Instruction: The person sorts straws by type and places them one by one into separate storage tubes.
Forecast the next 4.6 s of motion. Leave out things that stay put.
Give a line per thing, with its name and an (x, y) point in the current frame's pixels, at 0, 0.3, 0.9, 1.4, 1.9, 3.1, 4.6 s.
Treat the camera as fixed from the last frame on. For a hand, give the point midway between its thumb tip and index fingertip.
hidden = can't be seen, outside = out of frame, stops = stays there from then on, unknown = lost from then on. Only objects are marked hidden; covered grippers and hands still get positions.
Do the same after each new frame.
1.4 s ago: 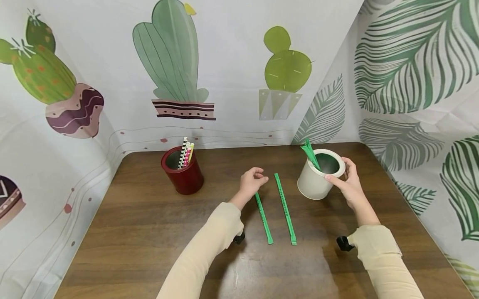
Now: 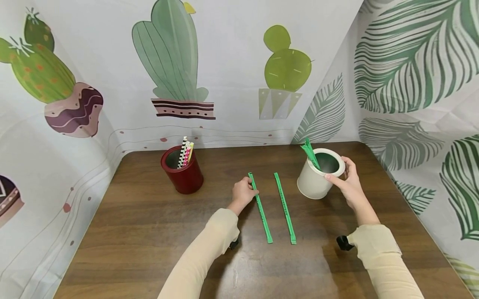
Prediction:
green wrapped straw: (260, 208) (258, 208) (253, 208) (251, 207) (256, 201) (269, 166) (296, 137)
left hand: (256, 187) (255, 187) (255, 189) (256, 189) (258, 182) (262, 144) (288, 124)

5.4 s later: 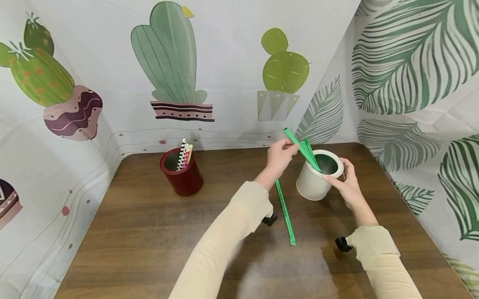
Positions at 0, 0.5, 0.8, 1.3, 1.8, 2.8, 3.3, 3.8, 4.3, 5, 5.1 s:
green wrapped straw: (308, 156) (315, 165) hidden hidden hidden hidden hidden hidden hidden hidden hidden
green wrapped straw: (284, 209) (284, 209) (284, 209) (284, 209) (284, 209) (285, 209) (279, 209) (278, 206) (277, 201) (270, 188) (271, 185)
left hand: (299, 145) (307, 157) (303, 164) (288, 178) (287, 192) (285, 200) (281, 199) (281, 198) (278, 191) (270, 178) (270, 176)

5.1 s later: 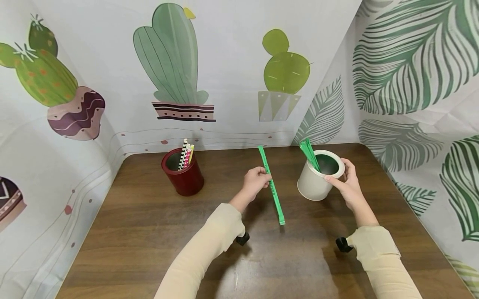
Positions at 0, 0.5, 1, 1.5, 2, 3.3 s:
green wrapped straw: (272, 185) (279, 168) (282, 156) (285, 142) (290, 135) hidden
left hand: (271, 176) (277, 159) (279, 145) (284, 135) (289, 130) unknown

